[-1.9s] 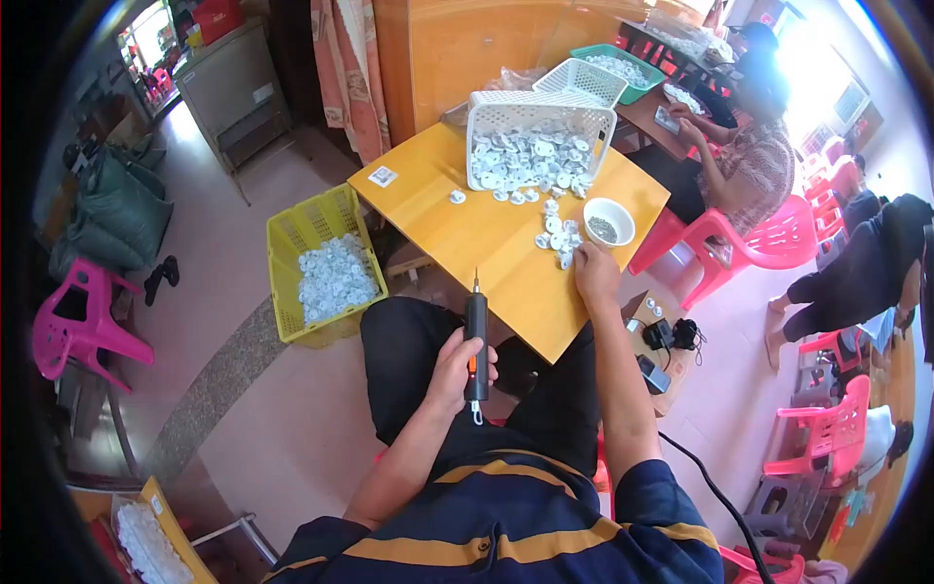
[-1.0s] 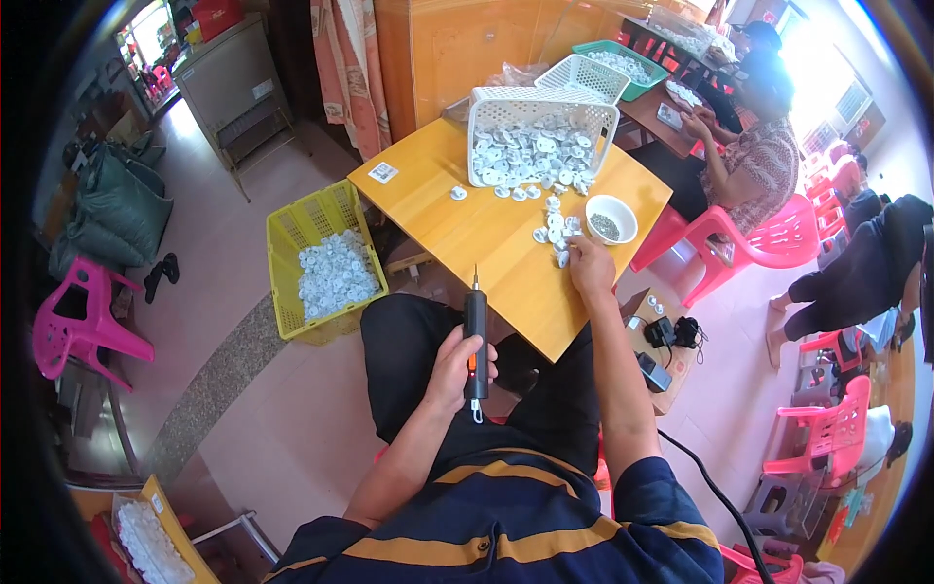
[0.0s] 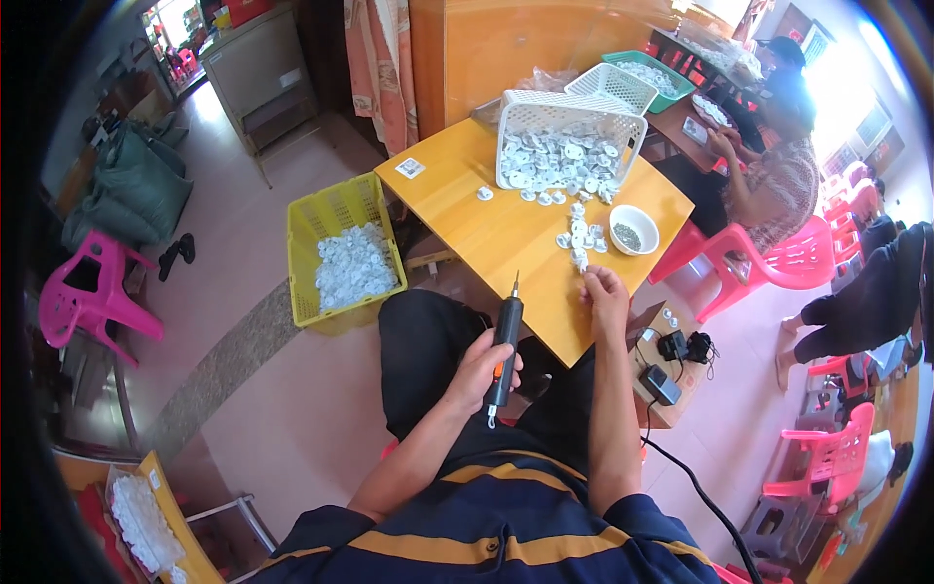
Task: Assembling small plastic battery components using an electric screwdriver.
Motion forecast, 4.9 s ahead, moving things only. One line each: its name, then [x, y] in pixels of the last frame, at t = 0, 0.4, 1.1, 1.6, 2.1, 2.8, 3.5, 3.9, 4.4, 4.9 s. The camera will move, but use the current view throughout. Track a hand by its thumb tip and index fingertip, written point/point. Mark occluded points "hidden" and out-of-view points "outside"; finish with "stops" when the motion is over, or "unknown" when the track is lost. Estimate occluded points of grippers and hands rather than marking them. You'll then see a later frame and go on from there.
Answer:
black electric screwdriver: [505, 349] [522, 364] [521, 365] [528, 370] [519, 368] stops
white round plastic part: [581, 264] [581, 264] [581, 264] [581, 264] [581, 264] [581, 264] [582, 265] [569, 280] [561, 290] [559, 292]
left hand: [508, 345]/[514, 341] [527, 366]/[533, 358] [528, 365]/[533, 359] [538, 370]/[544, 358] [531, 369]/[536, 362] [528, 373]/[535, 366] [524, 369]/[530, 361] stops
right hand: [589, 273]/[587, 269] [573, 283]/[572, 279] [572, 283]/[574, 279] [577, 289]/[576, 285] [568, 292]/[566, 284] [567, 298]/[562, 289] [581, 270]/[583, 256] [565, 283]/[566, 270] [557, 293]/[556, 280] [555, 295]/[555, 282]

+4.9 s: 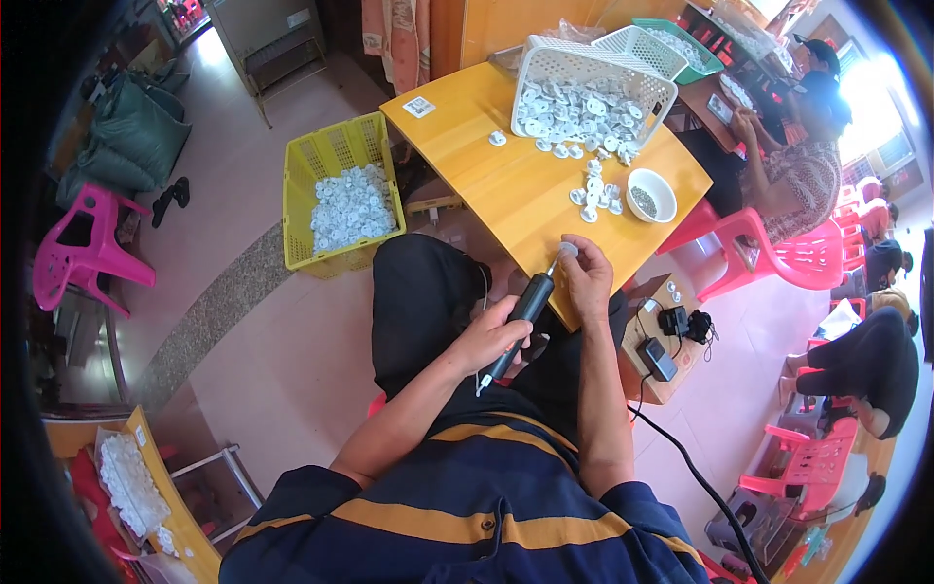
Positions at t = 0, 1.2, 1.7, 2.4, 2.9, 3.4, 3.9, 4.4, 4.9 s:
black electric screwdriver: [518, 324] [516, 324] [515, 325] [512, 325] [489, 294] [475, 287] [478, 289] [491, 300] [486, 301]
white round plastic part: [568, 250] [563, 255] [561, 255] [559, 254] [539, 230] [518, 205] [496, 182] stops
left hand: [530, 326]/[531, 319] [526, 322]/[532, 317] [525, 322]/[531, 317] [522, 321]/[529, 315] [488, 285]/[511, 282] [475, 277]/[492, 270] [480, 280]/[496, 274] [495, 292]/[506, 290] [488, 294]/[500, 289]
right hand: [563, 252]/[564, 238] [558, 255]/[557, 244] [557, 254]/[556, 245] [555, 256]/[554, 244] [518, 223]/[523, 195] [478, 165]/[486, 137] [504, 184]/[500, 152] [643, 194]/[646, 186] [578, 158]/[598, 139]

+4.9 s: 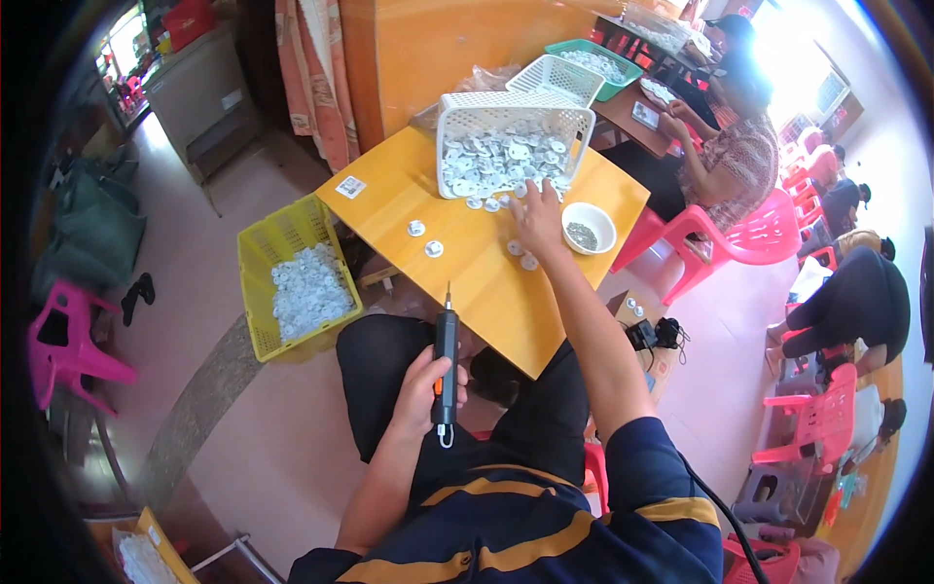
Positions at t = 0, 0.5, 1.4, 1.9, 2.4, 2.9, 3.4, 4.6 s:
black electric screwdriver: [445, 365] [435, 369] [445, 369] [448, 368] [455, 371] [466, 378] [464, 377] [493, 389]
left hand: [445, 358]/[457, 350] [432, 362]/[448, 348] [442, 361]/[458, 348] [443, 359]/[461, 346] [454, 364]/[467, 353] [470, 376]/[472, 371] [468, 373]/[472, 369] [505, 390]/[505, 388]
right hand: [511, 204]/[527, 181] [514, 192]/[537, 183] [502, 243]/[519, 236] [508, 267]/[531, 248] [552, 241]/[568, 221] [575, 230]/[577, 228] [573, 233]/[578, 233] [531, 302]/[530, 296]

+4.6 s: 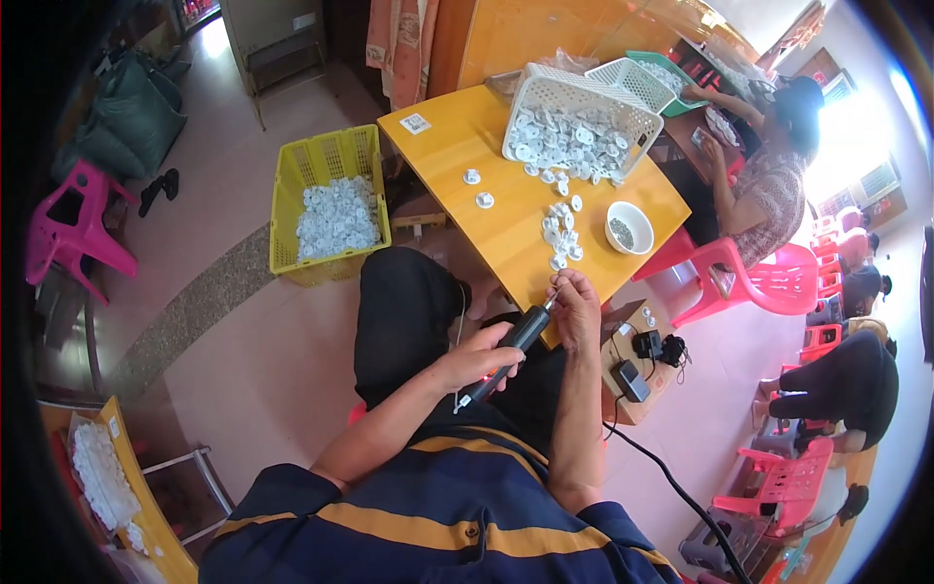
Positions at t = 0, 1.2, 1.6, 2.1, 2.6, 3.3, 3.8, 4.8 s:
left hand: [521, 354]/[520, 352] [519, 351]/[519, 348] [518, 353]/[517, 347] stops
right hand: [563, 278]/[563, 272] [565, 283]/[566, 275] [561, 284]/[560, 276] [561, 263]/[566, 251] [579, 264]/[569, 250] [559, 267]/[561, 256] [559, 272]/[552, 257] [551, 272]/[544, 262]

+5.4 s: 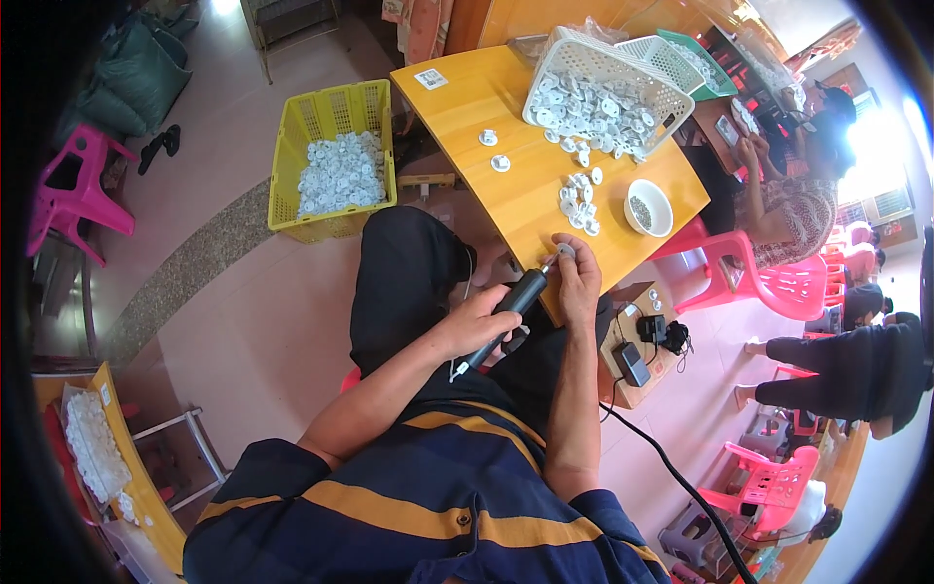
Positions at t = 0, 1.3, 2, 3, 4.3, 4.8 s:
black electric screwdriver: [505, 315] [498, 313] [497, 310] [493, 311] [469, 274] [469, 273]
white round plastic part: [565, 251] [555, 253] [554, 255] [554, 254] hidden [499, 167]
left hand: [519, 319]/[519, 314] [504, 299]/[509, 309] [503, 298]/[510, 304] [503, 296]/[510, 304] [471, 255]/[491, 255] [474, 258]/[488, 259]
right hand: [564, 250]/[557, 237] [555, 252]/[547, 242] [551, 255]/[542, 245] [549, 254]/[540, 243] [511, 208]/[505, 195] [519, 176]/[512, 157]

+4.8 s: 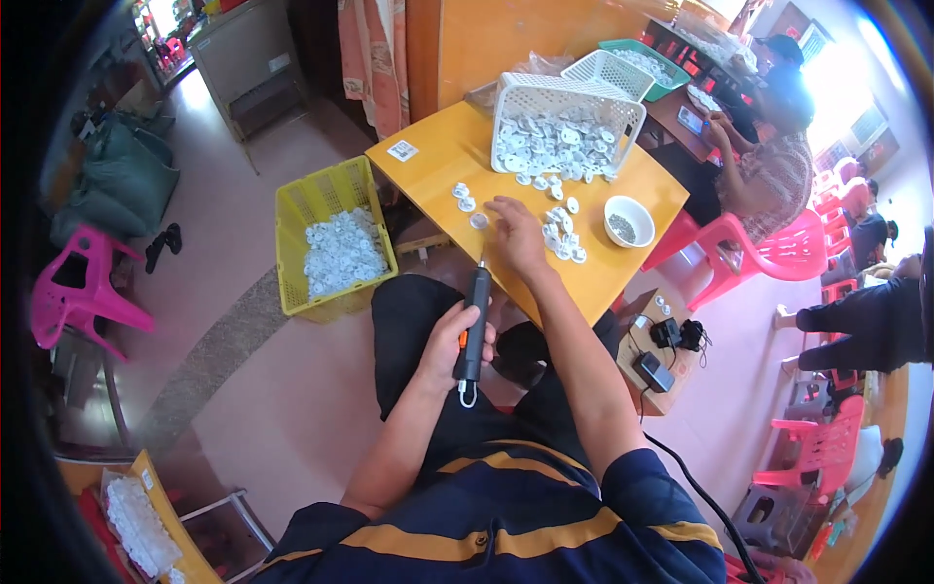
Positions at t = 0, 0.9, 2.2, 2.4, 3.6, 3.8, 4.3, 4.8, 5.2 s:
black electric screwdriver: [473, 323] [484, 328] [488, 334] [492, 340] [535, 361] [546, 368] [546, 377] [543, 369] [530, 362]
left hand: [474, 308]/[488, 306] [488, 317]/[499, 312] [494, 321]/[502, 321] [499, 327]/[506, 324] [550, 362]/[551, 353] [561, 369]/[563, 358] [561, 375]/[562, 368] [552, 366]/[556, 361] [541, 354]/[545, 347]
right hand: [502, 223]/[492, 208] [609, 224]/[615, 225] [613, 211]/[612, 209] [579, 242]/[579, 236] [592, 290]/[593, 283] [601, 298]/[601, 292] [599, 305]/[599, 299] [595, 291]/[593, 278] [578, 255]/[582, 242]

